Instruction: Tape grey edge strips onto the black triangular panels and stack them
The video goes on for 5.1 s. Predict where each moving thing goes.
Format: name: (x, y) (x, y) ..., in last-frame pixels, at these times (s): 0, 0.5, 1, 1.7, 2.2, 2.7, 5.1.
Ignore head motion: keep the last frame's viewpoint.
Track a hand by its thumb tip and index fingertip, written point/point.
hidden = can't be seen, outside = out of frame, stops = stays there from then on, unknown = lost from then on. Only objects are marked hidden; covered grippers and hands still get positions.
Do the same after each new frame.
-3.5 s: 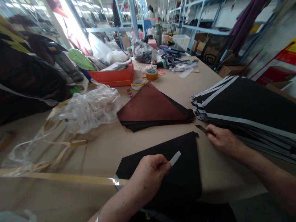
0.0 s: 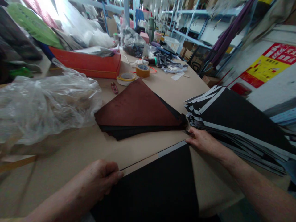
cutter blade with yellow grip: (190, 133) (181, 129) (181, 135) (179, 136) (179, 136) (179, 135) (109, 209)
grey edge tape with tan backing: (150, 160) (147, 162) (138, 169) (151, 161) (160, 158) (153, 161) outside
left hand: (125, 174)/(113, 187) (123, 175)/(113, 190) (95, 194)/(86, 210) (130, 179)/(135, 161) (146, 173)/(142, 173) (133, 178)/(127, 185) outside
right hand: (187, 140)/(189, 139) (175, 137)/(175, 138) (173, 141)/(173, 141) (172, 140)/(172, 141) (173, 140)/(171, 141) (173, 141)/(172, 141) (119, 188)/(103, 199)

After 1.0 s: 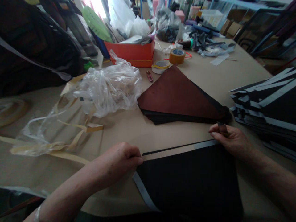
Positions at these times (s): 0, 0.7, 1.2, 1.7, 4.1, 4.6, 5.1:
cutter blade with yellow grip: (223, 129) (221, 129) (220, 129) (220, 128) (153, 176) (153, 174) (145, 158)
grey edge tape with tan backing: (173, 152) (186, 148) (197, 147) (189, 148) (103, 165) (98, 164) (77, 173)
left hand: (142, 161)/(136, 170) (170, 158)/(171, 145) (185, 157)/(180, 156) (173, 158)/(168, 161) (42, 175)/(25, 188) (39, 166)/(11, 183) (70, 163)/(59, 175)
right hand: (211, 134)/(210, 134) (211, 133)/(209, 133) (211, 133)/(208, 134) (212, 133)/(209, 133) (160, 163)/(147, 167) (158, 166)/(144, 161) (149, 160)/(152, 167)

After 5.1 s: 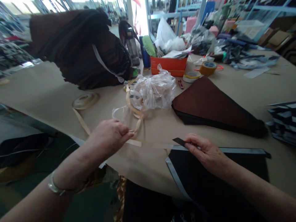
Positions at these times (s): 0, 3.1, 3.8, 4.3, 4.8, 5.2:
black triangular panel with maroon back: (210, 105) (212, 101) (217, 88) (217, 107) (217, 128) (217, 147)
cutter blade with yellow grip: (182, 142) (264, 108) hidden hidden hidden (221, 152)
grey edge tape with tan backing: (134, 142) (158, 137) (160, 139) (160, 141) (162, 157) (196, 167)
left hand: (132, 134)/(125, 140) (157, 143)/(155, 144) (157, 144)/(156, 147) (157, 146)/(156, 151) (157, 164)/(156, 171) (189, 170)/(186, 178)
right hand: (186, 144)/(187, 151) (264, 114)/(258, 107) (240, 94)/(240, 98) unknown

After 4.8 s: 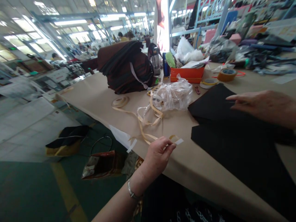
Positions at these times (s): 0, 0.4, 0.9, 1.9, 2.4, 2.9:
black triangular panel with maroon back: (231, 128) (230, 145) (228, 141) (238, 143) stops
cutter blade with yellow grip: hidden (233, 149) (230, 171) (295, 203) outside outside
grey edge tape with tan backing: (177, 141) (206, 155) (213, 162) (263, 202) (283, 199) (251, 177)
left hand: (174, 146)/(172, 151) (200, 156)/(197, 162) (209, 163)/(205, 169) (247, 202)/(248, 206) (246, 187)/(234, 191) (216, 165)/(203, 166)

